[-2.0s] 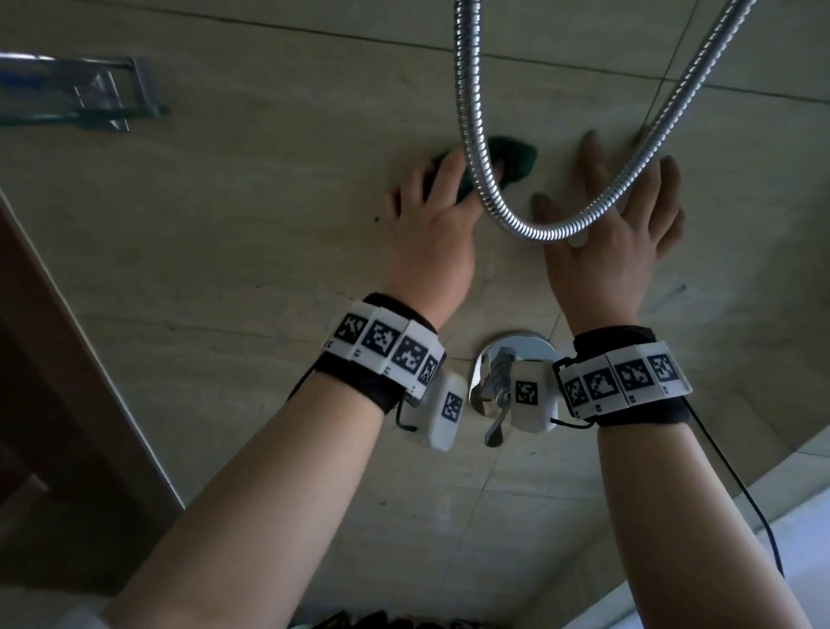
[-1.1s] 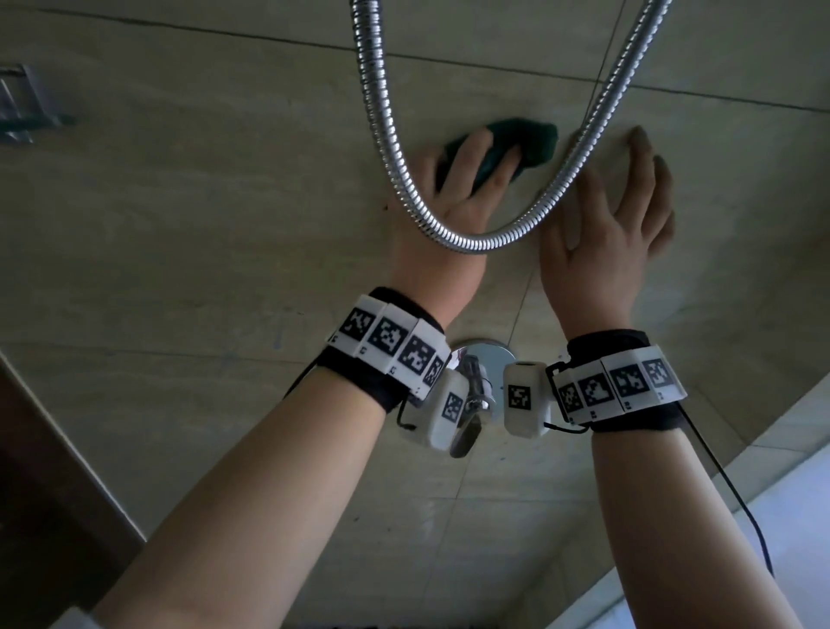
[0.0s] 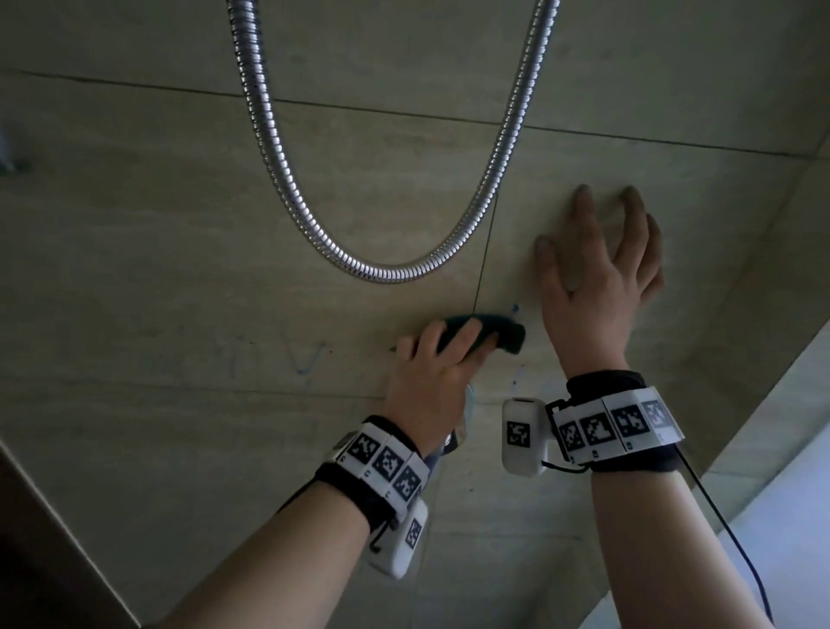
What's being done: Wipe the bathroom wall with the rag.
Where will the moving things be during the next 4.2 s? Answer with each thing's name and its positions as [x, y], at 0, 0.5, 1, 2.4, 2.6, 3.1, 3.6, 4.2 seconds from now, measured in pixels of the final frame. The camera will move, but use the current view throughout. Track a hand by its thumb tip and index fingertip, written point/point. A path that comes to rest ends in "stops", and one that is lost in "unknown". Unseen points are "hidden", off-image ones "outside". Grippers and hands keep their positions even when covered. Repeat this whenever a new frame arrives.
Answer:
dark green rag: [482, 332] [518, 175] [520, 318] [591, 348] [609, 324] [573, 267] [579, 268] [567, 224]
left hand: [450, 374]/[488, 341] [483, 242]/[519, 186] [488, 356]/[523, 322] [574, 377]/[594, 361] [584, 342]/[611, 317] [568, 273]/[576, 265] [545, 288]/[574, 236] [473, 283]/[418, 220]
right hand: [547, 241]/[582, 192] [574, 234]/[609, 184] [585, 259]/[616, 212] [659, 265]/[674, 216] [683, 279]/[680, 241] [581, 292]/[592, 242] [597, 282]/[598, 234] [576, 264]/[558, 225]

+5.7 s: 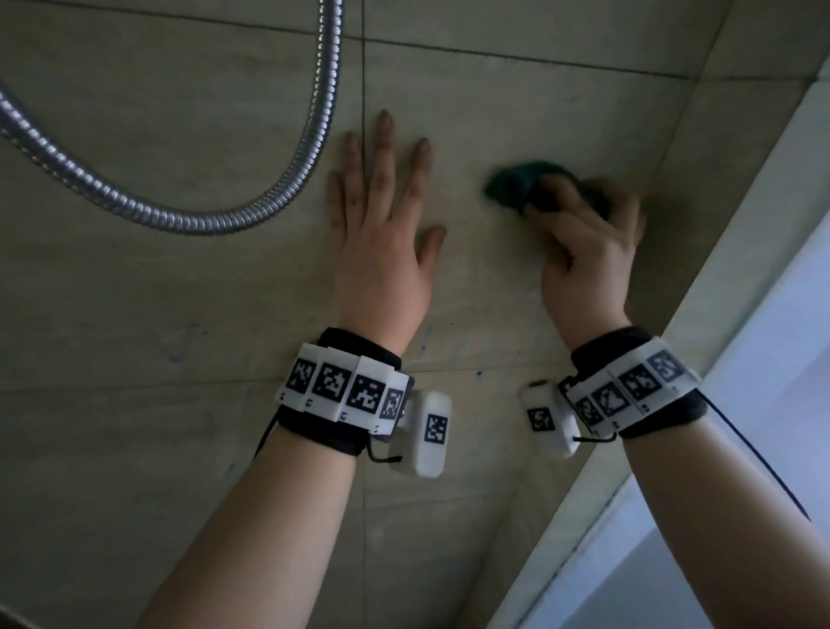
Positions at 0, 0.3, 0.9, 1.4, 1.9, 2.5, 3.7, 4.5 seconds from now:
dark green rag: [539, 189] [494, 289] [541, 267] [577, 237] [603, 159] [563, 315] [442, 297] [442, 269]
left hand: [437, 226]/[413, 143] [441, 227]/[417, 145] [469, 242]/[450, 159] [482, 255]/[471, 170] [480, 253]/[472, 169] [491, 257]/[478, 171] [391, 259]/[355, 178] [363, 273]/[326, 211]
right hand: [564, 231]/[529, 214] [512, 292]/[486, 301] [556, 314]/[526, 280] [578, 293]/[557, 250] [607, 231]/[585, 173] [552, 370]/[542, 329] [447, 343]/[428, 308] [458, 286]/[437, 268]

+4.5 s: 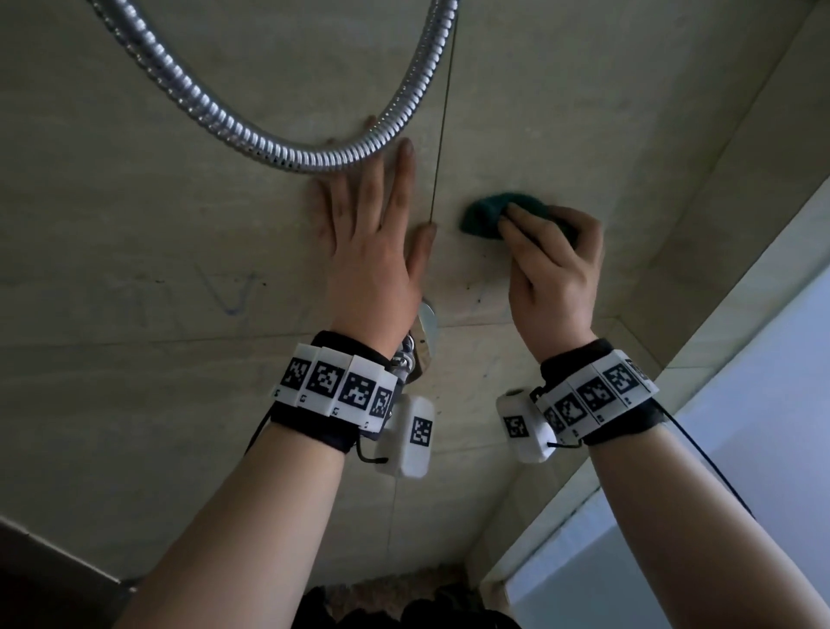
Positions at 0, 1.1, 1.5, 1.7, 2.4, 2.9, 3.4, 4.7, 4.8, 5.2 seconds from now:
dark green rag: [511, 217] [490, 264] [510, 271] [527, 242] [504, 327] [524, 295] [534, 256] [543, 307] [535, 333] [571, 304]
left hand: [433, 221]/[396, 152] [450, 223]/[403, 159] [472, 239]/[413, 173] [471, 236]/[411, 173] [487, 244]/[430, 186] [488, 243]/[430, 187] [504, 247]/[445, 190] [527, 252]/[479, 195] [528, 250]/[479, 195] [539, 269]/[512, 200]
right hand: [526, 236]/[506, 216] [515, 279]/[474, 265] [539, 290]/[501, 269] [547, 280]/[514, 243] [515, 337]/[490, 326] [542, 317]/[517, 296] [556, 279]/[527, 255] [564, 324]/[540, 306] [555, 344]/[529, 334] [600, 327]/[569, 304]

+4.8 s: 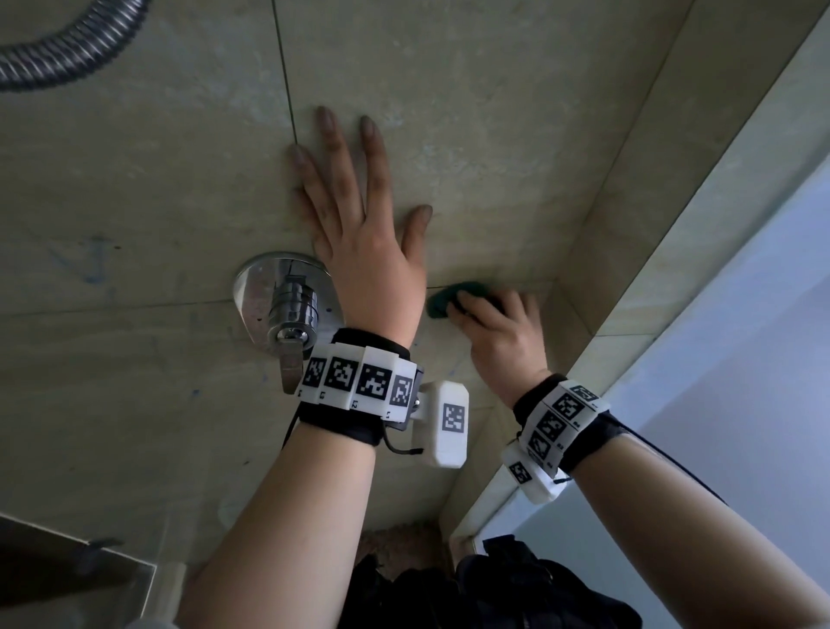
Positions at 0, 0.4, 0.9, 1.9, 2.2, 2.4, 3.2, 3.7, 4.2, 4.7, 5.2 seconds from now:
dark green rag: [462, 300] [489, 266] [491, 291] [504, 296] [523, 280] [515, 307] [499, 262] [400, 308] [333, 251] [135, 363] outside
left hand: [431, 204]/[364, 136] [449, 226]/[404, 141] [448, 220]/[405, 141] [454, 218]/[409, 143] [453, 218]/[412, 145] [457, 222]/[413, 146] [415, 210]/[367, 132] [366, 198]/[349, 130] [280, 201]/[272, 177] [148, 346]/[120, 319] outside
right hand: [484, 311]/[456, 301] [519, 293]/[488, 267] [511, 325]/[488, 292] [523, 301]/[515, 278] [536, 288]/[540, 253] [526, 333]/[526, 303] [517, 243]/[522, 224] [401, 286]/[394, 272] [355, 216]/[339, 190] [152, 326]/[152, 312] [131, 256]/[101, 226]

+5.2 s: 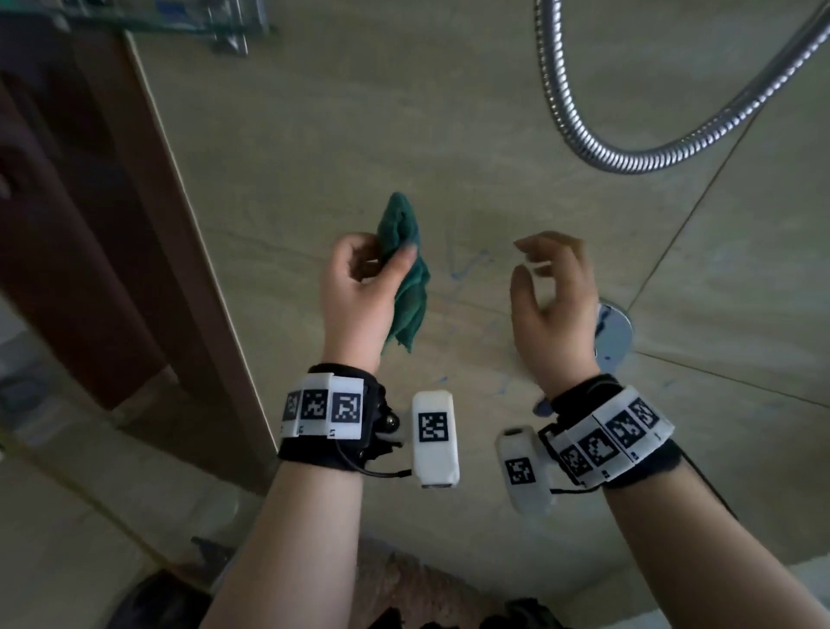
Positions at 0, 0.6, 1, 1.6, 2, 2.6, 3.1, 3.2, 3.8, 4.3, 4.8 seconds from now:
dark green rag: [405, 270] [388, 225] [410, 200] [524, 241] [418, 238] [501, 267] [444, 269] [408, 273] [472, 292] [419, 297] [523, 305]
left hand: [410, 248]/[387, 247] [387, 229]/[384, 204] [410, 203]/[410, 178] [509, 280]/[521, 247] [428, 286]/[424, 242] [489, 326]/[507, 271] [446, 329]/[446, 273] [425, 319]/[412, 272] [470, 350]/[475, 297] [437, 341]/[424, 295] [498, 349]/[532, 305]
right hand: [524, 272]/[519, 248] [543, 249]/[553, 194] [539, 247]/[549, 193] [574, 232]/[614, 172] [574, 232]/[607, 174] [574, 235]/[606, 175] [576, 234]/[608, 174] [576, 234]/[608, 174] [577, 235]/[608, 177] stops

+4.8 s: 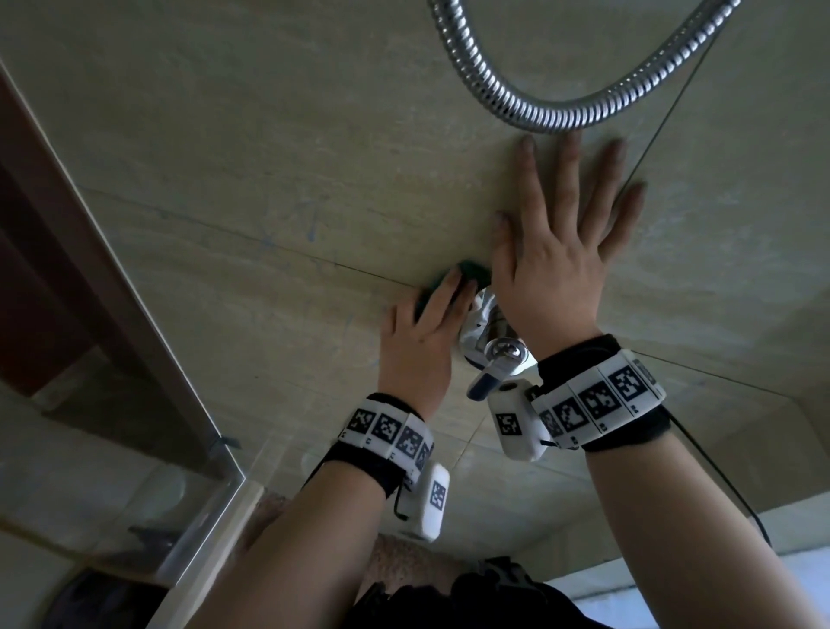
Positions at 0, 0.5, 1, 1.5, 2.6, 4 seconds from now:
dark green rag: [456, 283] [422, 272] [409, 287] [395, 289] [330, 198] [244, 222]
left hand: [430, 331]/[466, 283] [413, 334]/[426, 275] [414, 350]/[414, 295] [404, 343]/[403, 288] [305, 256]/[341, 205] [265, 269]/[248, 211]
right hand: [509, 211]/[539, 142] [509, 210]/[539, 144] [507, 210]/[536, 143] [506, 216]/[524, 144] [376, 188]/[385, 129] [379, 195]/[382, 132]

